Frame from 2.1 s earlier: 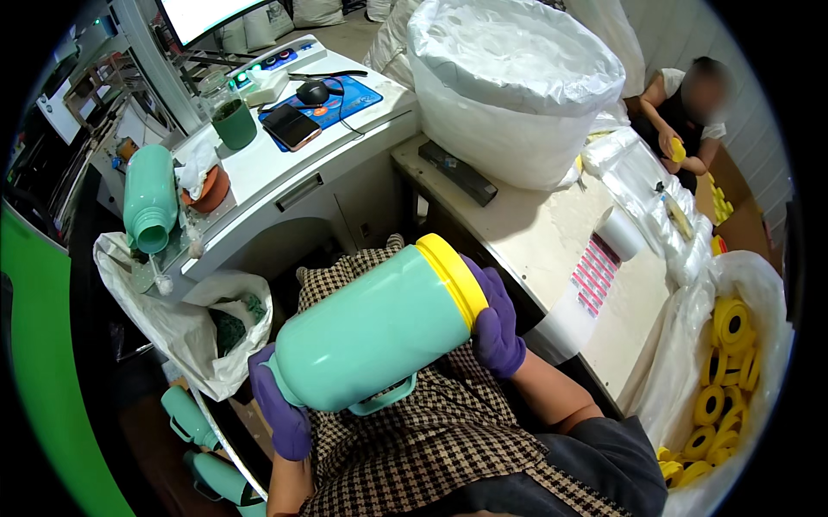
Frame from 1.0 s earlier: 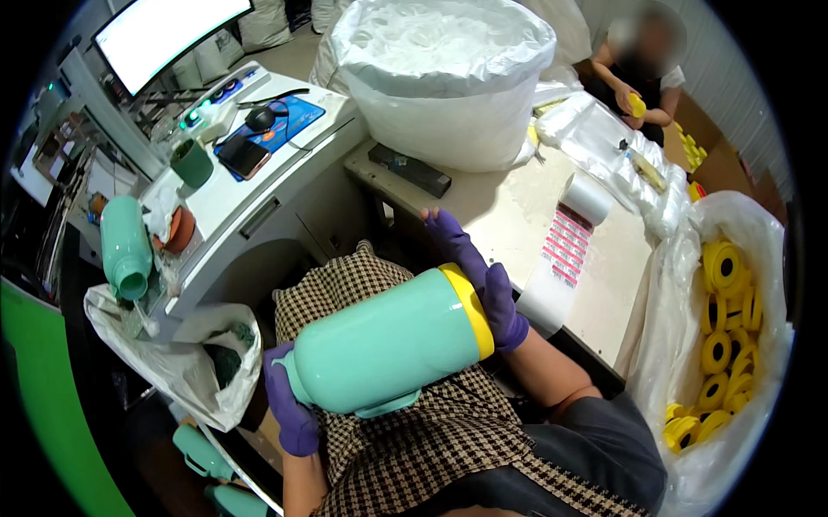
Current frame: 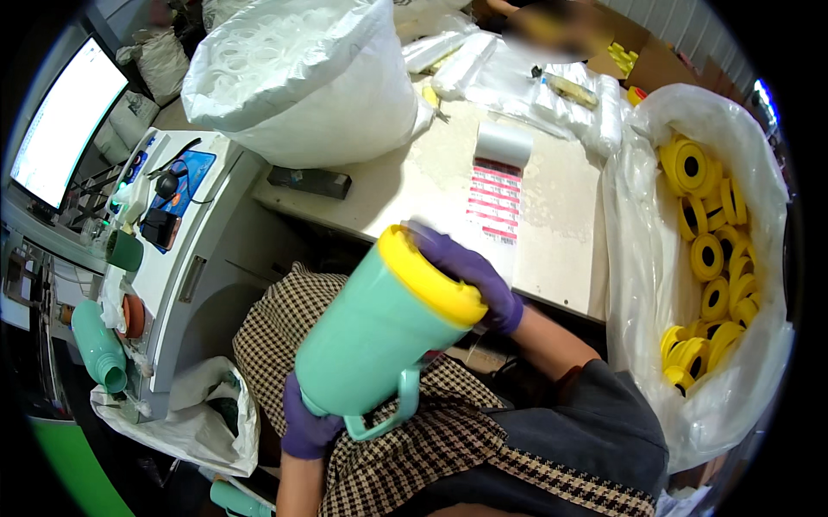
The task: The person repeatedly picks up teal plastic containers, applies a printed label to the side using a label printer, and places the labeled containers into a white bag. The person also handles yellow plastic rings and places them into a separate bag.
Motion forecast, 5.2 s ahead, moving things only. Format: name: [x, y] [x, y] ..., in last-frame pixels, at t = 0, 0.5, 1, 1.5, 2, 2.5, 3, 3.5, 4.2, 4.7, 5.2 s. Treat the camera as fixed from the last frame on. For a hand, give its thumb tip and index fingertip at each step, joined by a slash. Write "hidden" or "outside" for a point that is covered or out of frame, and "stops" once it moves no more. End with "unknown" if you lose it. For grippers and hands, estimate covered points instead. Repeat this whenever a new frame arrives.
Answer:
teal plastic container with handle: [375, 336] [348, 329] [390, 208] [348, 231] [307, 268] [323, 365] [321, 396] [327, 392] [316, 378] [284, 377] [297, 364]
yellow ring base cap: [431, 275] [419, 266] [419, 253] [418, 237] [392, 233] [357, 287] [347, 290] [357, 310] [349, 302] [327, 313] [348, 268]
left hand: [313, 374]/[315, 353] [280, 396]/[263, 364] [391, 189]/[374, 135] [298, 214]/[277, 181] [206, 307]/[209, 290] [263, 430]/[260, 417] [305, 453]/[280, 462] [322, 468]/[301, 462] [278, 445]/[261, 434] [236, 429]/[243, 418] [231, 429]/[225, 408]
right hand: [508, 265]/[449, 197] [443, 256]/[406, 251] [525, 260]/[515, 226] [512, 244]/[486, 224] [469, 256]/[458, 231] [374, 298]/[362, 275] [348, 304]/[344, 277] [369, 304]/[357, 291] [368, 299]/[358, 293] [350, 348]/[327, 299] [377, 298]/[356, 276]

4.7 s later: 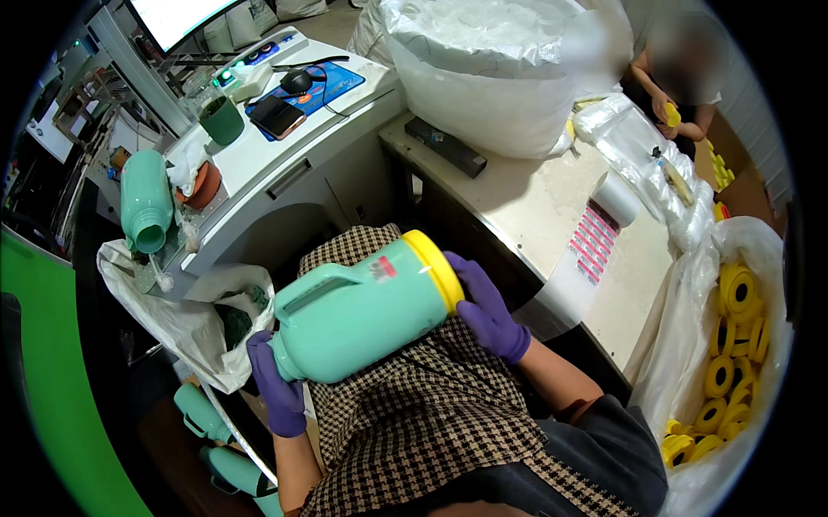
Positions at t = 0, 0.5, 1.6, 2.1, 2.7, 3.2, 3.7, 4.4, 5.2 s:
teal plastic container with handle: [360, 314] [397, 305] hidden hidden hidden hidden hidden hidden hidden
yellow ring base cap: [435, 270] [490, 238] hidden hidden hidden hidden hidden hidden hidden
teal plastic container with handle: [234, 470] [234, 470] [232, 471] [185, 437] [260, 357] [237, 359] [233, 372] [238, 404] [291, 341]
left hand: [267, 347]/[279, 339] [290, 346]/[282, 321] [250, 478]/[259, 474] [224, 476]/[213, 474] [345, 404]/[268, 350] [359, 354]/[357, 325] [364, 346]/[356, 319] [322, 392]/[278, 390] [326, 369]/[284, 345]
right hand: [455, 310]/[448, 257] [496, 275]/[477, 249] [542, 183]/[526, 165] [412, 276]/[398, 246] [341, 378]/[311, 356] [379, 370]/[366, 363] [386, 360]/[380, 347] outside [514, 420]/[455, 386]

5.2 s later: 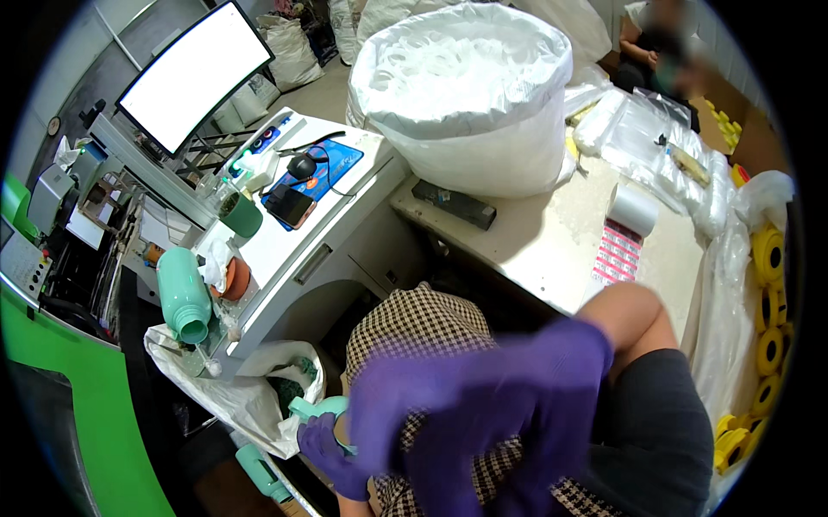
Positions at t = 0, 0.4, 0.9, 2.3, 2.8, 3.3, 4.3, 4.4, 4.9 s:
teal plastic container with handle: [329, 419] [338, 423] [322, 437] [321, 420] [397, 378] [398, 375] [398, 384] [368, 393] [230, 470]
pink and white barcode sticker: hidden hidden hidden hidden [609, 286] [560, 306] [395, 342] [344, 350] hidden
left hand: [370, 434]/[328, 418] [370, 429]/[322, 411] [355, 431]/[296, 424] [381, 433]/[353, 409] [431, 454]/[437, 446] [433, 455]/[444, 431] [434, 454]/[459, 453] [404, 472]/[392, 461] outside
right hand: [474, 499]/[419, 475] [467, 50]/[460, 44] [396, 399]/[380, 386] [395, 443]/[368, 438] [611, 293]/[618, 284] [541, 308]/[543, 303] [382, 324]/[388, 284] [395, 264]/[401, 238] [215, 321]/[209, 321]

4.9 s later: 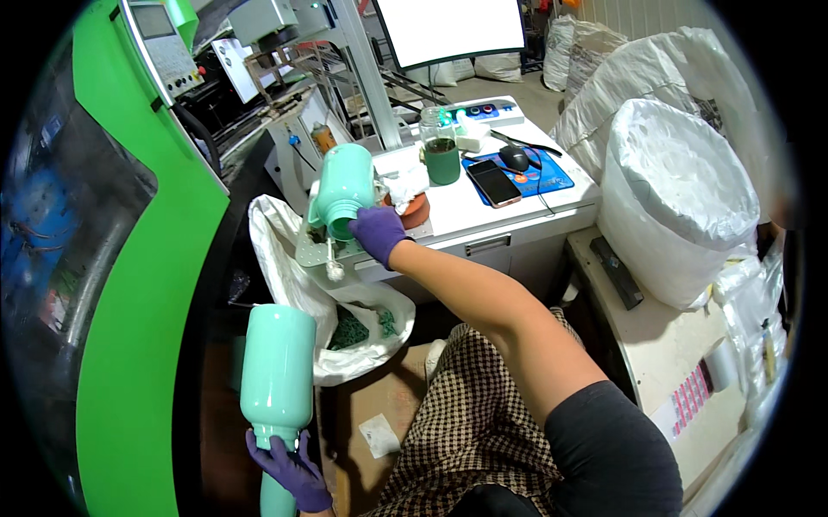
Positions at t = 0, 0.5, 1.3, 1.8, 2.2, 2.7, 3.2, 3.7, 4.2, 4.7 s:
teal plastic container with handle: [278, 370] [332, 199] stops
teal plastic container with handle: [344, 189] [540, 400] [511, 456] [440, 415] [454, 413] [473, 413] [565, 351] [562, 399] [574, 430] [568, 434]
left hand: [284, 438]/[255, 427] [358, 251]/[328, 233] [476, 470]/[511, 421] [386, 438]/[369, 420] [388, 422]/[378, 398] [382, 411]/[382, 377] [517, 373]/[521, 352] [497, 374]/[506, 355] [523, 394]/[532, 376] [531, 391]/[532, 378]
right hand: [362, 235]/[355, 231] [620, 405]/[627, 394] [527, 356]/[523, 339] [477, 206]/[495, 178] [495, 180]/[500, 189] [578, 315]/[581, 291] unknown

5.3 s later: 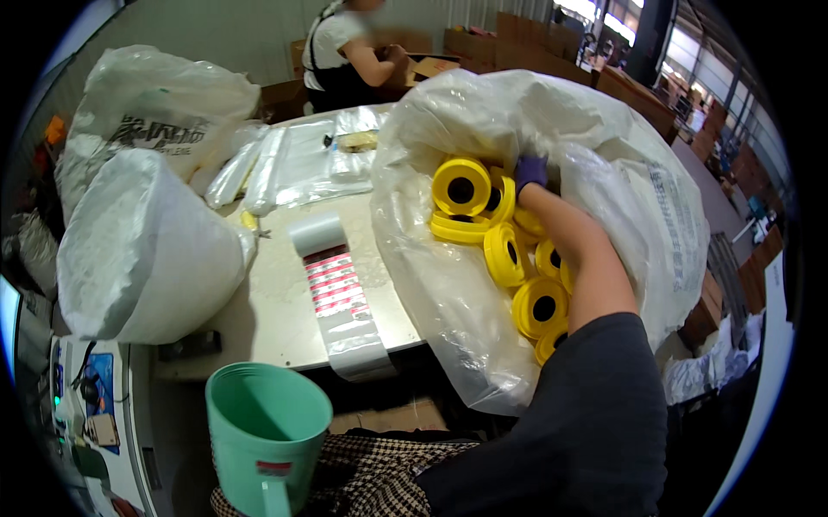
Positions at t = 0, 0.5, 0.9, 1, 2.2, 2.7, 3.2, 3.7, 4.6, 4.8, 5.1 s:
teal plastic container with handle: [268, 439] outside outside outside outside outside outside outside [266, 153] stops
yellow ring base cap: hidden hidden [456, 178] [447, 177] [187, 511] [197, 511] [233, 501] [277, 484] [257, 167] [265, 180] [265, 180]
left hand: [270, 498]/[254, 480] outside outside outside outside outside outside outside [238, 502]/[237, 487] [228, 472]/[232, 461] [234, 483]/[233, 471]
right hand: [515, 166]/[517, 158] [436, 177]/[439, 160] [462, 161]/[465, 146] [448, 163]/[449, 140] [226, 513]/[178, 475] [238, 512]/[192, 477] [219, 502]/[163, 463] [233, 485]/[182, 447] [298, 222]/[294, 193] [380, 277]/[363, 234] [459, 274]/[438, 258]

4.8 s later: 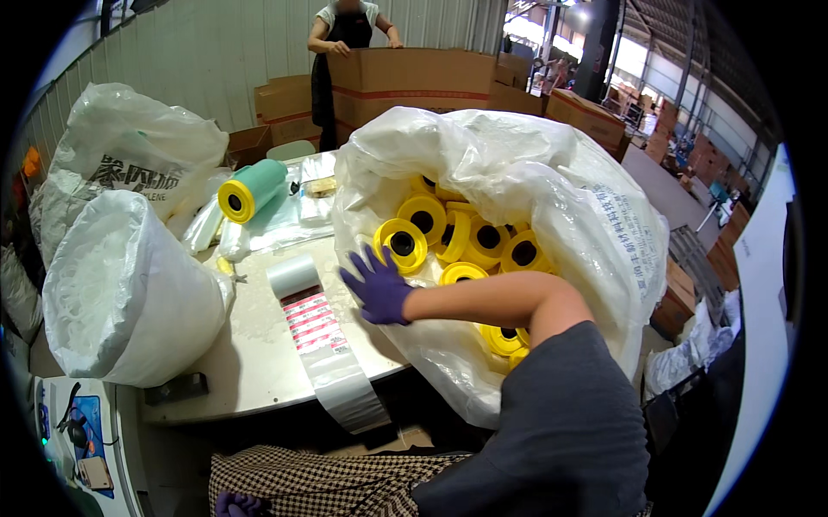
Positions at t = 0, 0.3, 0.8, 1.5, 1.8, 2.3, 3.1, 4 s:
left hand: [231, 504]/[233, 494] outside/[233, 506] [231, 505]/[226, 490] outside outside outside outside outside
right hand: [362, 309]/[343, 270] [436, 302]/[414, 289] [434, 304]/[431, 290] [265, 516]/outside [263, 474]/[234, 462] [249, 505]/[222, 490] outside outside

